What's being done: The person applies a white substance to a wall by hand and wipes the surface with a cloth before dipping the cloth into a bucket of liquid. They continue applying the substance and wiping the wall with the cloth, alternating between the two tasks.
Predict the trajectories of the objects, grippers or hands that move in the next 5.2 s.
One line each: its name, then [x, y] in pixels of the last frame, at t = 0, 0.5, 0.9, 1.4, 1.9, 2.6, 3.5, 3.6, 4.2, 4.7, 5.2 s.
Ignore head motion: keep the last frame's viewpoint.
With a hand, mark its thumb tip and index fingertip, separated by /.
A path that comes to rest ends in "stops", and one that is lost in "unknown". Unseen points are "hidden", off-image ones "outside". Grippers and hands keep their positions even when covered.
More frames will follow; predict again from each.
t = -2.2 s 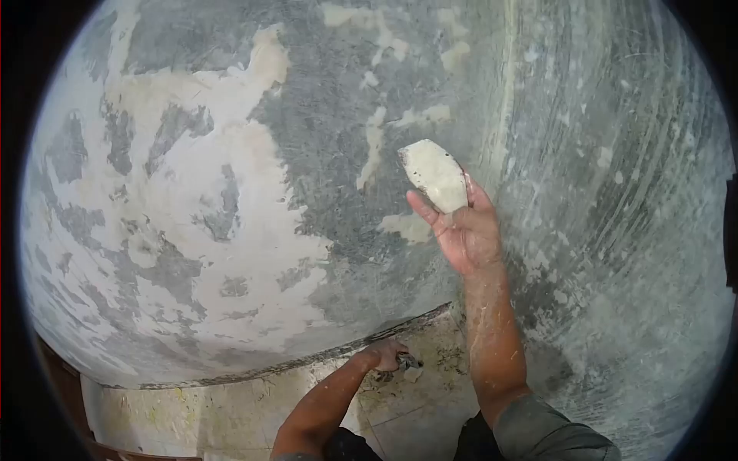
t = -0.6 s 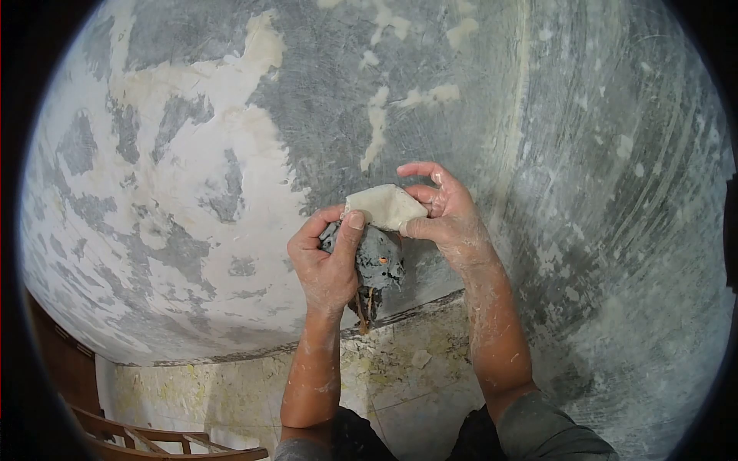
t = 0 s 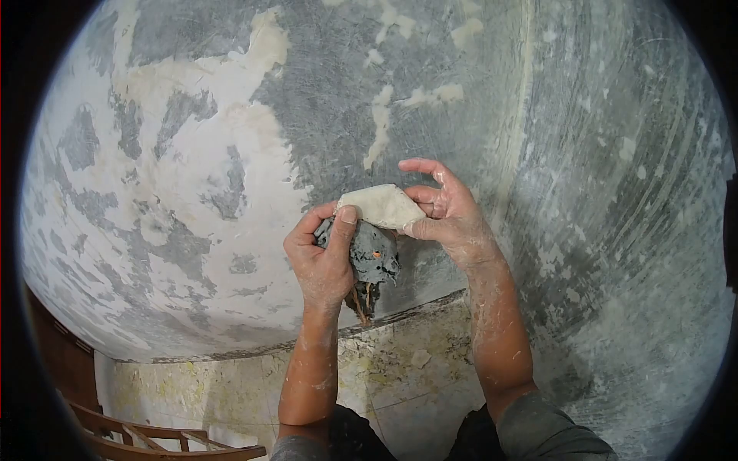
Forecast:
white-coated folded sanding pad: [381, 206] [390, 209] [375, 208] [376, 211] [386, 206] [369, 215] [379, 221] [381, 226] [382, 239] [383, 238] [396, 251]
grey rag with orange trim: [368, 256] [380, 260] [369, 258] [366, 259] [372, 258] [355, 255] [370, 285] [370, 287] [367, 296] [366, 298] [358, 297]
left hand: [350, 209]/[351, 205] [365, 215]/[364, 209] [348, 210]/[349, 209] [343, 207]/[349, 210] [360, 214]/[360, 210] [347, 211]/[347, 210] [377, 236]/[377, 243] [380, 242]/[377, 252] [380, 251]/[381, 257] [381, 251]/[382, 255] [384, 257]/[377, 258]
right hand: [405, 225]/[406, 167] [405, 226]/[408, 175] [396, 217]/[408, 167] [393, 222]/[389, 180] [390, 215]/[388, 194] [409, 201]/[405, 198] [382, 221]/[380, 195] [386, 229]/[376, 198] [399, 211]/[389, 208] [396, 216]/[391, 213] [406, 258]/[396, 245]

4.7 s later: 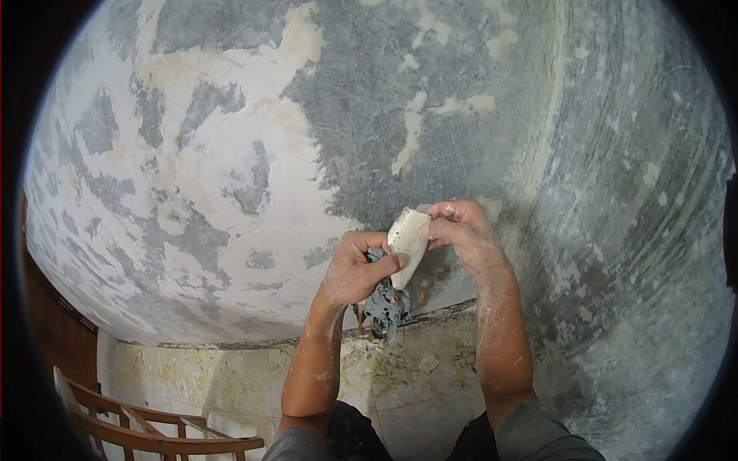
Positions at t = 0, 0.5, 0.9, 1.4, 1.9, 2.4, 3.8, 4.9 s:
white-coated folded sanding pad: [407, 245] [420, 259] [419, 196] [360, 234] [341, 247] [491, 164] [581, 164] [475, 221]
grey rag with orange trim: [386, 304] [378, 303] [349, 288] [348, 300] [326, 306] [302, 242] [446, 260] [327, 201]
left hand: [405, 259]/[405, 263] [407, 265]/[400, 266] [368, 232]/[371, 226] [364, 246]/[375, 239] [346, 265]/[351, 253] [259, 230]/[257, 194] [468, 278]/[474, 266] [315, 197]/[286, 168]
right hand: [422, 225]/[417, 221] [429, 268]/[419, 253] [428, 199]/[407, 193] [374, 229]/[357, 219] [354, 236]/[337, 229] [510, 179]/[499, 158] [592, 183]/[579, 161] [426, 230]/[480, 217]

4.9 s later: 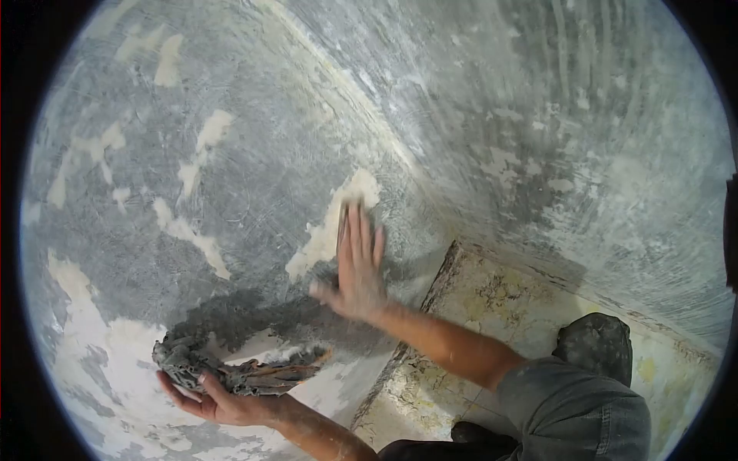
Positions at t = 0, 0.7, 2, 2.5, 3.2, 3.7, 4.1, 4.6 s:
white-coated folded sanding pad: [348, 221] [312, 265] hidden [309, 272] [331, 221] [367, 210] hidden hidden
left hand: [192, 375]/[157, 375] [194, 367]/[174, 383] [203, 366]/[179, 379] [202, 363]/[177, 374] [200, 364]/[179, 376] [203, 367]/[182, 380] [202, 366]/[183, 376] [204, 364]/[183, 373]
right hand: [311, 284]/[352, 211] [299, 320]/[323, 243] [321, 286]/[356, 229] [294, 327]/[309, 260] [308, 277]/[344, 205] [329, 266]/[361, 210] [320, 288]/[361, 225] [294, 308]/[311, 231]

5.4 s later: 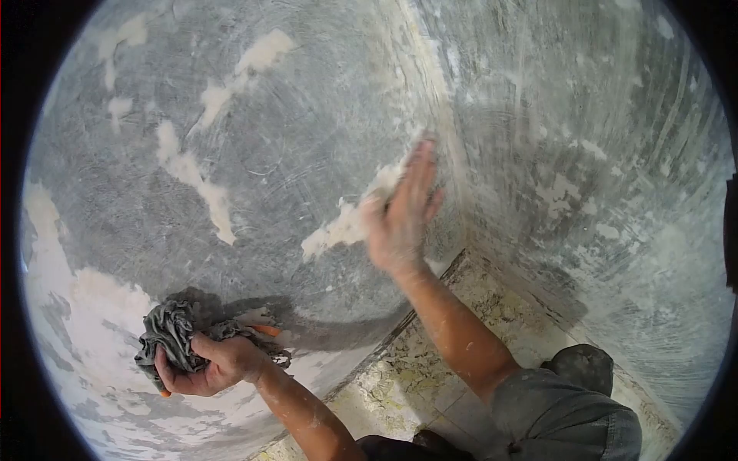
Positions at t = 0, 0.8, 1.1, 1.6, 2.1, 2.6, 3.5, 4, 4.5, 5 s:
white-coated folded sanding pad: [411, 164] [407, 207] [430, 166] [422, 164] [413, 162] [404, 160] [427, 207] [436, 215] [570, 191] [540, 194]
grey rag with orange trim: [180, 339] [180, 336] [179, 335] [179, 336] [179, 333] [180, 336] [182, 333] [182, 309] [428, 237] [396, 70]
left hand: [185, 337]/[157, 346] [185, 338]/[160, 347] [185, 339]/[160, 348] [187, 337]/[161, 344] [188, 337]/[162, 344] [191, 335]/[164, 343] [183, 334]/[159, 345] [207, 294]/[139, 314] [434, 262]/[456, 236] [428, 99]/[431, 58]
right hand: [361, 212]/[418, 161] [375, 221]/[427, 188] [370, 206]/[417, 171] [316, 312]/[364, 246] [283, 301]/[323, 209] [342, 219]/[402, 154] [378, 232]/[432, 184] [390, 265]/[440, 196] [511, 319]/[570, 219] [480, 300]/[543, 210]

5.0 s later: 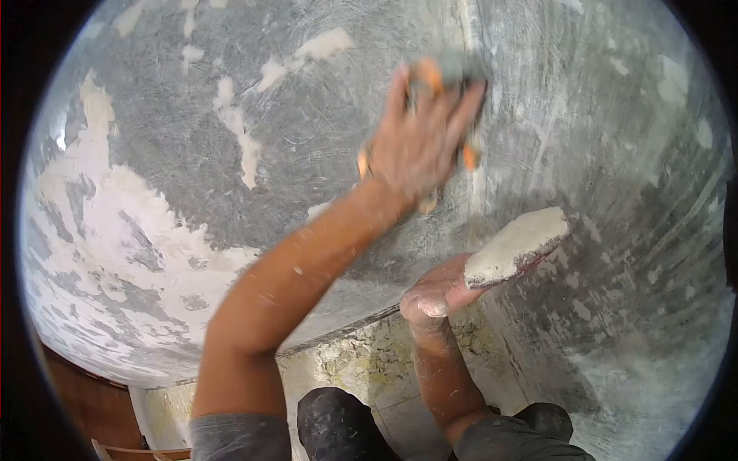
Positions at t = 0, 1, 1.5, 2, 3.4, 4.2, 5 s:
white-coated folded sanding pad: [518, 248] [530, 253] [487, 237] [508, 242] [419, 143] [430, 209] [446, 147]
grey rag with orange trim: [441, 92] [421, 243] [253, 73] [354, 167] [193, 245] [195, 238] [197, 239]
left hand: [460, 126]/[476, 91] [409, 269]/[420, 248] [295, 125]/[276, 67] [361, 195]/[377, 156] [173, 265]/[152, 239] [181, 255]/[155, 238] [187, 254]/[160, 240]
right hand: [427, 315]/[515, 263] [415, 301]/[521, 253] [405, 270]/[492, 232] [425, 274]/[514, 237] [358, 177]/[442, 138] [409, 229]/[431, 204] [415, 158]/[458, 140]

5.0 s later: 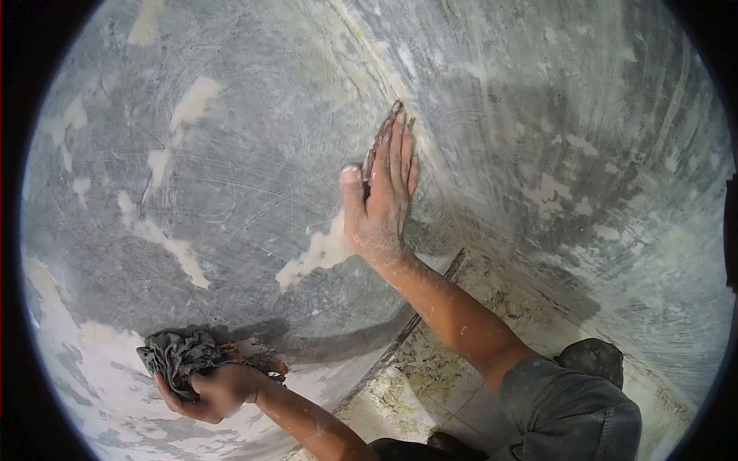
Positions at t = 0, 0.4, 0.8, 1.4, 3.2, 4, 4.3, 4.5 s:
white-coated folded sanding pad: [379, 141] [368, 181] [365, 170] [375, 139] [368, 202] [388, 174] [350, 250] [358, 257]
right hand: [353, 169]/[390, 126] [348, 232]/[371, 164] [328, 263]/[368, 166] [361, 181]/[372, 138] [368, 224]/[362, 205] [377, 211]/[388, 176] [356, 259]/[356, 225] [354, 296]/[356, 263]

